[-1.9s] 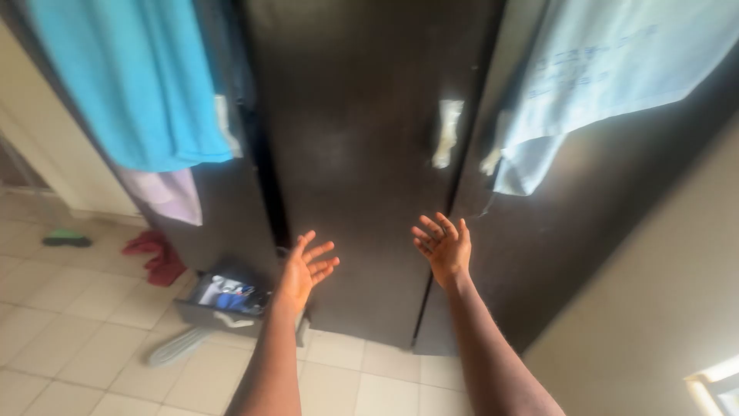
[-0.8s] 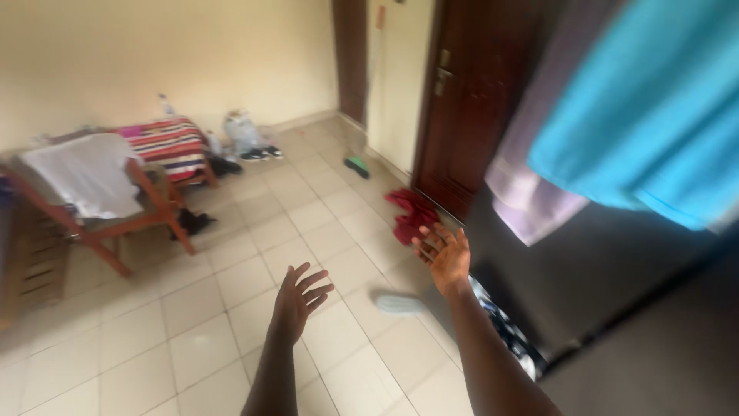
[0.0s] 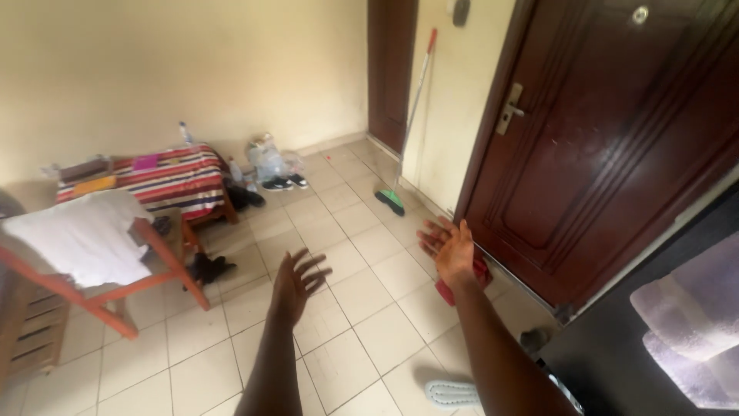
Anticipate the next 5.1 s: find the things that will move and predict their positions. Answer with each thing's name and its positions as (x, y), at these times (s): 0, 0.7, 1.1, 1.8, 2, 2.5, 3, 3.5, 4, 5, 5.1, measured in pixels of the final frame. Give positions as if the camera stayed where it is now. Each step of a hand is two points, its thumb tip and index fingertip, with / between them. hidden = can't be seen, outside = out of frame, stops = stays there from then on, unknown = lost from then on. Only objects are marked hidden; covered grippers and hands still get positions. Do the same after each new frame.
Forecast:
broom with green head and red grip: (410, 125) (410, 125) (410, 125) (410, 125) (410, 125) (410, 125) (410, 125) (429, 92) (424, 91) (352, 103) (340, 105)
left hand: (286, 253)/(309, 249) (308, 168)/(325, 175) (327, 121)/(342, 128) (361, 65)/(373, 73) (362, 47)/(374, 55) (372, 35)/(381, 45) (373, 35)/(380, 45) (369, 40)/(374, 51) (362, 47)/(368, 57) (288, 80)/(293, 87) (283, 86)/(288, 91)
right hand: (466, 222)/(437, 218) (451, 152)/(432, 152) (450, 111)/(432, 114) (465, 57)/(452, 63) (461, 36)/(450, 44) (447, 30)/(448, 37) (444, 41)/(450, 39) (441, 36)/(445, 37) (429, 31)/(429, 36) (325, 29)/(333, 34) (316, 29)/(324, 34)

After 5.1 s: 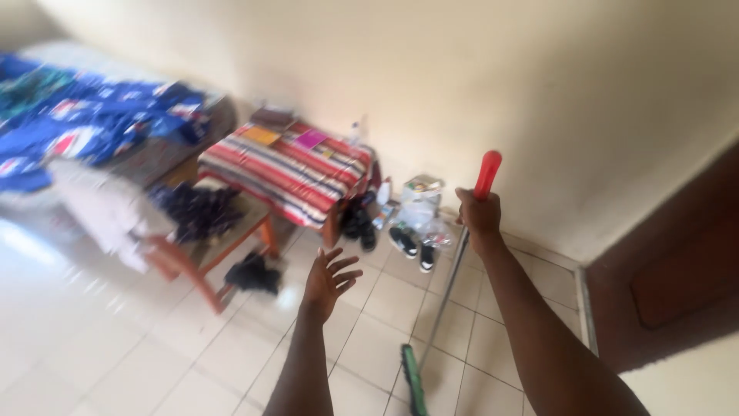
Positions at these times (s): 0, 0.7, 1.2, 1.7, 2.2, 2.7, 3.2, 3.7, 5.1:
broom with green head and red grip: (448, 289) (322, 286) (264, 354) outside outside outside outside outside outside
left hand: (320, 252)/(341, 250) (222, 382)/(249, 357) outside outside outside outside outside outside outside
right hand: (458, 192)/(464, 208) (322, 219)/(336, 233) (245, 291)/(269, 305) outside outside outside (87, 413)/outside outside outside

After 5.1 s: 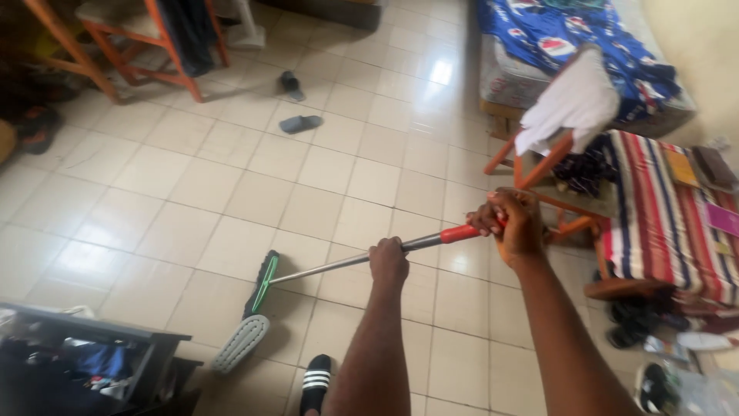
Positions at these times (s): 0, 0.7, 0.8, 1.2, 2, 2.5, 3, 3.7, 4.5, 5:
broom with green head and red grip: (346, 262) (381, 286) (406, 288) (453, 287) (398, 303) (458, 307) (382, 293) (517, 324) (358, 211) (443, 202)
left hand: (405, 251)/(402, 252) (433, 290)/(430, 286) (467, 299)/(463, 293) (513, 281)/(506, 287) (467, 303)/(458, 292) (519, 293)/(523, 292) (419, 281)/(415, 281) (561, 314)/(565, 318) (428, 237)/(435, 236) (524, 225)/(527, 227)
right hand: (493, 194)/(507, 217) (521, 252)/(535, 280) (569, 268)/(580, 294) (699, 261)/(687, 287) (537, 264)/(549, 291) (669, 273)/(667, 297) (497, 267)/(507, 294) outside (477, 207)/(477, 216) (626, 139)/(628, 160)

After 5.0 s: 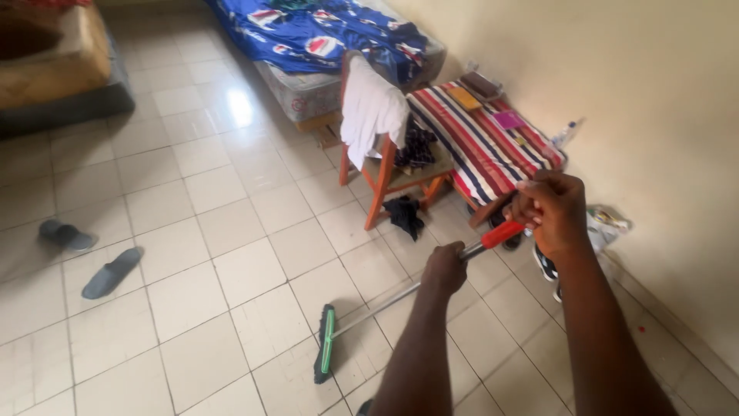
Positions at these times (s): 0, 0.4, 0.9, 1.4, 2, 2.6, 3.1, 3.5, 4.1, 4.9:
broom with green head and red grip: (395, 299) (232, 257) (247, 240) (307, 211) (206, 189) (279, 220) (296, 208) (275, 162) (310, 195) (347, 259)
left hand: (462, 257)/(464, 256) (286, 224)/(289, 225) (311, 234)/(315, 233) (380, 211)/(386, 211) (279, 219)/(275, 210) (362, 236)/(357, 232) (372, 208)/(368, 215) (325, 202)/(322, 198) (366, 238)/(358, 235) (406, 255)/(396, 259)
right hand: (526, 179)/(543, 200) (321, 153)/(330, 172) (334, 182)/(339, 194) (388, 126)/(395, 149) (278, 179)/(276, 196) (374, 177)/(371, 197) (379, 133)/(384, 156) (321, 172)/(312, 188) (370, 197)/(360, 213) (413, 215)/(416, 240)

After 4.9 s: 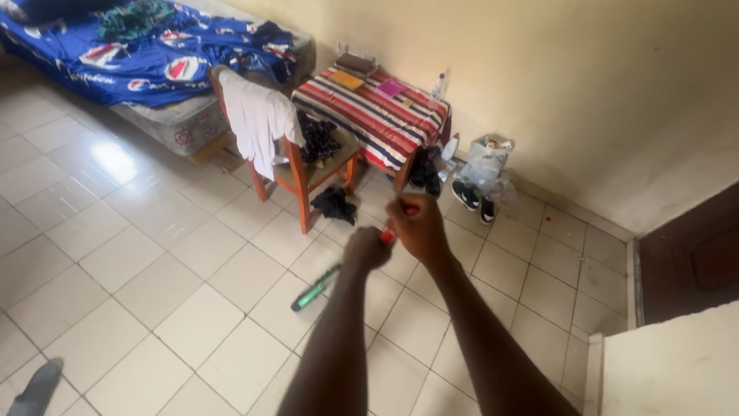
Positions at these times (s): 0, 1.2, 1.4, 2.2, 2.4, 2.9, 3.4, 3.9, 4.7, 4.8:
broom with green head and red grip: (341, 269) (239, 186) (235, 192) (252, 263) (259, 285) (251, 310) (232, 271) (139, 255) (306, 259) (330, 263)
left hand: (390, 242)/(382, 250) (264, 231)/(265, 226) (263, 233)/(265, 233) (299, 279)/(299, 280) (313, 295)/(310, 294) (320, 293)/(319, 290) (307, 237)/(297, 249) (223, 252)/(217, 251) (383, 241)/(386, 237) (403, 242)/(404, 237)
right hand: (387, 204)/(398, 225) (234, 205)/(233, 224) (243, 214)/(240, 232) (290, 261)/(291, 281) (307, 277)/(311, 301) (306, 270)/(307, 292) (250, 197)/(263, 221) (196, 223)/(202, 240) (392, 192)/(404, 209) (417, 193)/(430, 212)

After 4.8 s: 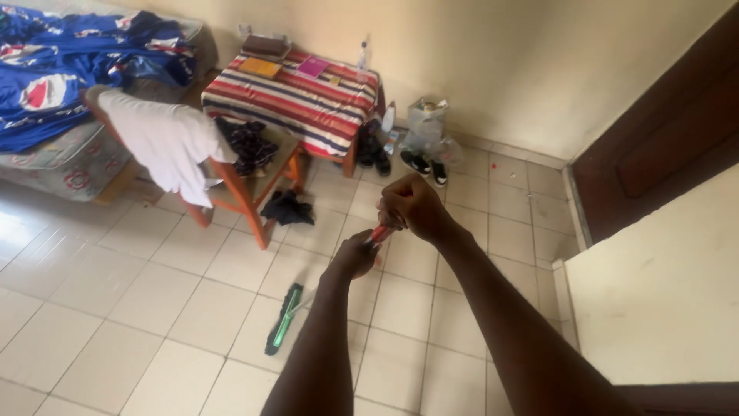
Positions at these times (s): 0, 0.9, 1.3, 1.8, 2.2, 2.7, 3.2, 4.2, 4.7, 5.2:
broom with green head and red grip: (313, 297) (278, 343) (359, 274) (357, 193) (350, 257) (477, 143) (367, 246) (492, 157) (346, 268) outside
left hand: (379, 245)/(378, 239) (316, 276)/(315, 274) (400, 207)/(394, 209) (364, 209)/(358, 211) (386, 207)/(374, 203) (469, 154)/(454, 170) (376, 217)/(370, 234) (487, 159)/(481, 174) (361, 200)/(356, 202) (275, 339)/(275, 341)
right hand: (384, 203)/(403, 220) (309, 218)/(320, 235) (411, 143)/(431, 161) (357, 138)/(370, 155) (399, 153)/(409, 169) (504, 77)/(510, 94) (404, 151)/(412, 164) (509, 92)/(527, 105) (368, 134)/(395, 147) (266, 308)/(295, 313)

